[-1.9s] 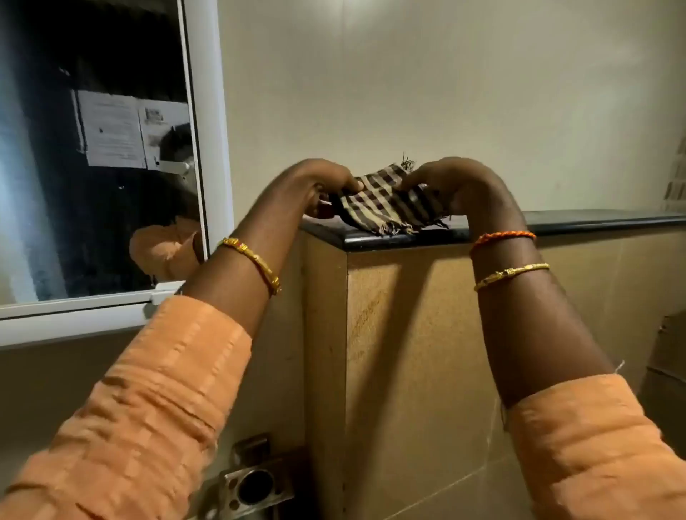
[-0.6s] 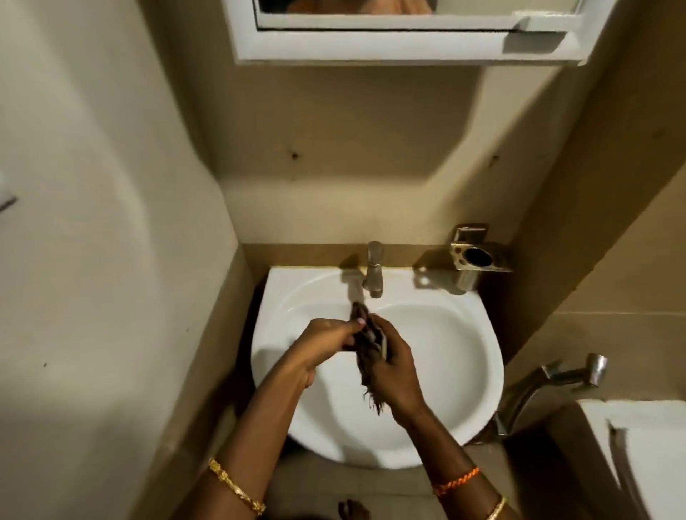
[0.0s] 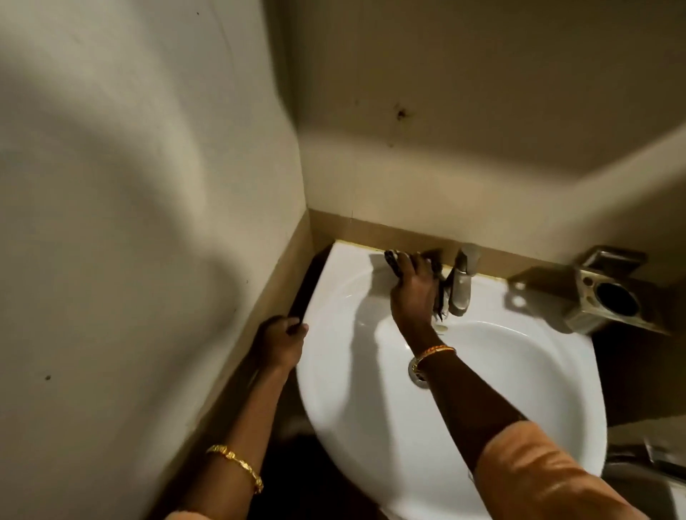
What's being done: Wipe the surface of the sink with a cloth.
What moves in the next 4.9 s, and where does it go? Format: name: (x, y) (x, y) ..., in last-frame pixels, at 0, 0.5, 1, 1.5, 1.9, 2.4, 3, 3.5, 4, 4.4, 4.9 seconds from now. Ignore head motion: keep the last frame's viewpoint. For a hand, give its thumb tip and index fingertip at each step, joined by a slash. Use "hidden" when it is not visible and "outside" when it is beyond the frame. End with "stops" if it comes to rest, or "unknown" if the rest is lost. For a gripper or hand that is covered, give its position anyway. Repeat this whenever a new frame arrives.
checkered cloth: (422, 272) (410, 275) (356, 262) (355, 250) (350, 262) (420, 278) (419, 293) (390, 282) (351, 261) (333, 283) (314, 358)
left hand: (306, 328)/(297, 324) (299, 341)/(298, 328) (298, 341)/(297, 329) (299, 341)/(297, 330) (298, 337)/(298, 329) (300, 336)/(304, 319) (300, 338)/(303, 320) (300, 336)/(296, 328) (297, 356)/(293, 347) (294, 378)/(286, 363) (261, 364)/(271, 366)
right hand: (411, 289)/(402, 263) (392, 291)/(388, 262) (343, 286)/(328, 256) (348, 270)/(330, 246) (339, 280)/(324, 255) (387, 285)/(404, 256) (406, 312)/(404, 273) (378, 301)/(370, 267) (340, 281)/(322, 258) (324, 308)/(300, 288) (300, 391)/(282, 359)

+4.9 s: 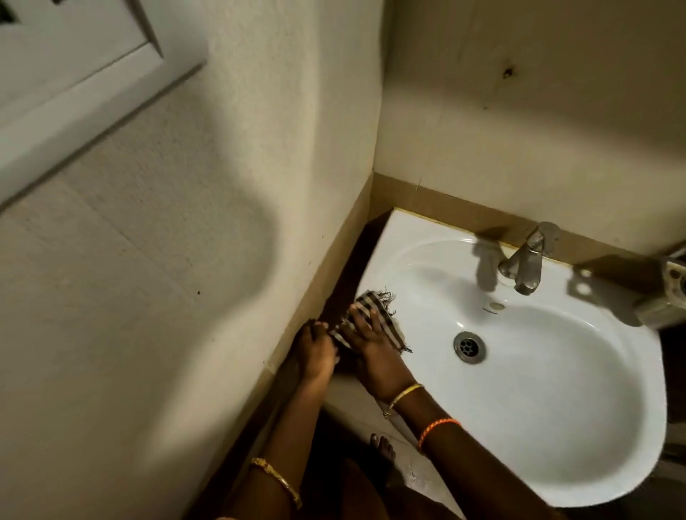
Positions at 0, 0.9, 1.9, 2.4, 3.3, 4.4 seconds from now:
checkered cloth: (370, 321) (380, 370) (449, 456) (469, 467) (606, 482) (648, 421)
left hand: (321, 319)/(326, 323) (334, 316)/(339, 315) (363, 362)/(352, 344) (406, 426)/(405, 405) (468, 467)/(461, 465) (559, 502)/(544, 477)
right hand: (355, 349)/(339, 317) (392, 397)/(359, 364) (457, 511)/(415, 460) (462, 517)/(433, 451) (580, 513)/(575, 471) (632, 452)/(632, 416)

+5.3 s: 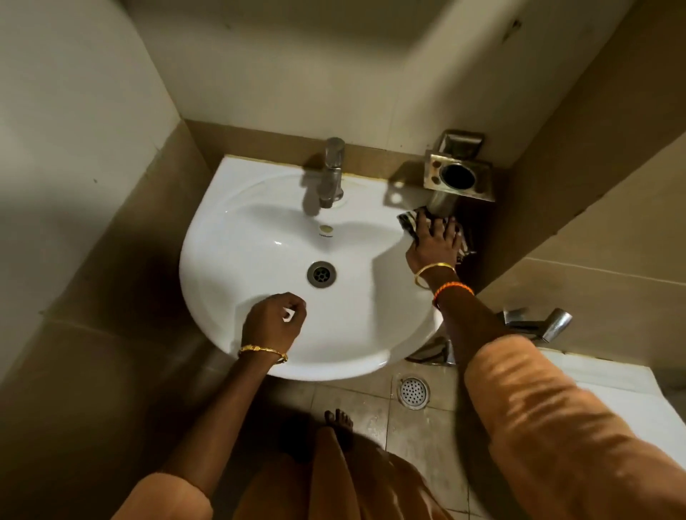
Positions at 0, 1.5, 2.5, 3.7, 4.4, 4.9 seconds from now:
checkered cloth: (434, 229) (377, 209) (297, 176) (292, 172) (188, 222) (242, 206)
left hand: (302, 307)/(303, 309) (199, 283)/(182, 272) (205, 279)/(188, 272) (203, 272)/(181, 271) (182, 275)/(186, 268) (185, 274)/(190, 265)
right hand: (416, 245)/(425, 213) (363, 234)/(357, 199) (282, 199)/(286, 173) (287, 193)/(281, 166) (196, 255)/(179, 227) (220, 227)/(234, 201)

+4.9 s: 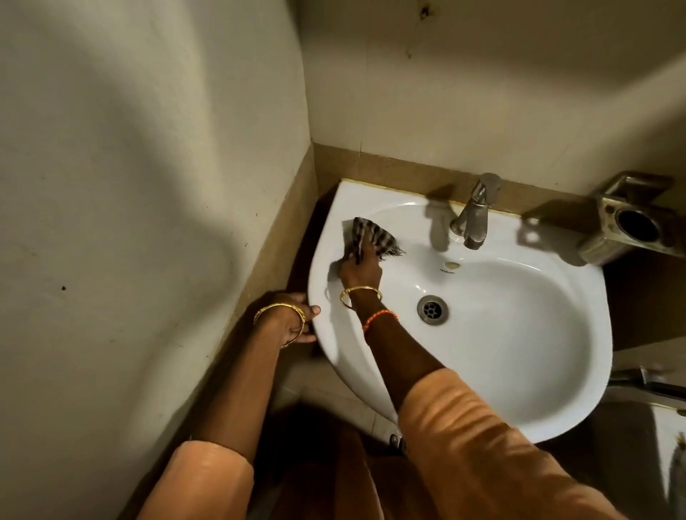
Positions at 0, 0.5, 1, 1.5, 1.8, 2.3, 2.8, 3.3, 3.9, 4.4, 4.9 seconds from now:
checkered cloth: (372, 238) (336, 263) (425, 258) (379, 249) (349, 301) (366, 317) (440, 389) (423, 396) (415, 378) (469, 386) (552, 342)
left hand: (321, 312)/(317, 299) (319, 313)/(316, 301) (322, 314)/(311, 298) (321, 311)/(310, 297) (320, 310)/(311, 297) (324, 308)/(319, 292) (317, 310)/(303, 296) (336, 341)/(313, 322) (335, 350)/(303, 323) (342, 346)/(312, 314) (345, 327)/(315, 293)
right hand: (349, 260)/(361, 232) (331, 292)/(325, 259) (418, 264)/(438, 263) (362, 260)/(377, 246) (336, 312)/(339, 311) (338, 318)/(349, 298) (431, 399)/(426, 389) (404, 394)/(404, 396) (404, 389)/(401, 382) (468, 396)/(464, 383) (555, 363)/(542, 343)

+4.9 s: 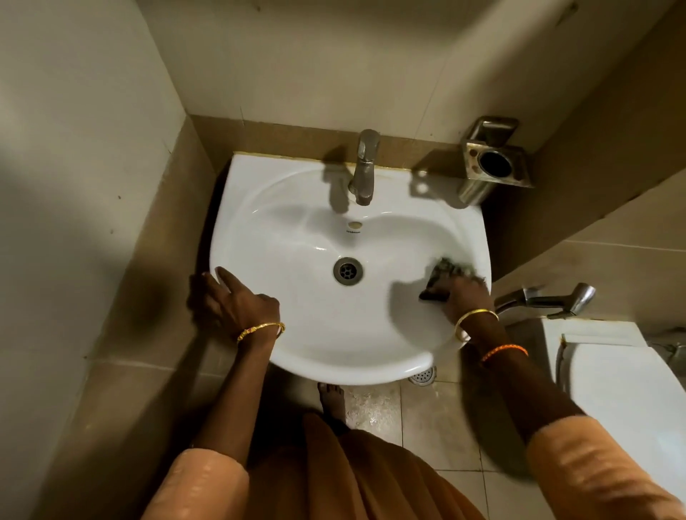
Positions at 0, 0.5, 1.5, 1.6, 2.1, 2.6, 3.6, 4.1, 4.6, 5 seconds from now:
checkered cloth: (446, 279) (455, 239) (408, 201) (414, 206) (375, 215) (284, 223) (425, 239) (367, 319) (436, 254) (313, 324)
left hand: (253, 301)/(216, 273) (265, 290)/(213, 267) (241, 293)/(203, 270) (245, 294)/(208, 270) (243, 289)/(207, 266) (243, 289)/(207, 265) (251, 294)/(205, 263) (251, 292)/(204, 262) (251, 294)/(205, 261) (243, 292)/(207, 261)
right hand: (449, 296)/(440, 282) (452, 278)/(446, 244) (402, 234)/(400, 196) (405, 232)/(410, 196) (372, 239)/(375, 210) (296, 230)/(301, 219) (427, 254)/(423, 241) (367, 331)/(376, 324) (423, 266)/(433, 250) (308, 326)/(316, 319)

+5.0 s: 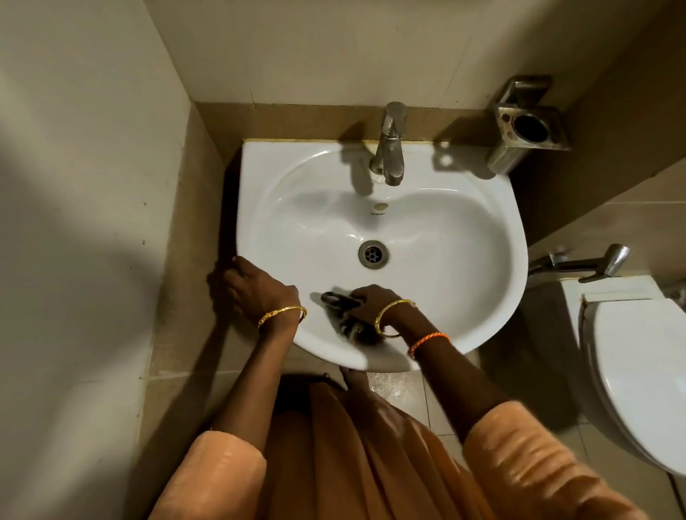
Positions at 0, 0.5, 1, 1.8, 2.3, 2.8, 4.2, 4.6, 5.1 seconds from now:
checkered cloth: (349, 314) (327, 317) (286, 279) (360, 224) (292, 188) (404, 180) (414, 190) (415, 146) (400, 210)
left hand: (277, 289)/(235, 261) (268, 285)/(244, 264) (260, 283)/(239, 260) (262, 285)/(237, 245) (261, 276)/(226, 236) (268, 257)/(229, 242) (285, 269)/(229, 232) stops
right hand: (346, 317)/(351, 308) (323, 317)/(327, 311) (286, 281)/(278, 267) (360, 238)/(367, 219) (281, 211)/(290, 184) (390, 205)/(388, 182) (415, 226)/(407, 188) (394, 167)/(394, 153) (397, 210)/(410, 205)

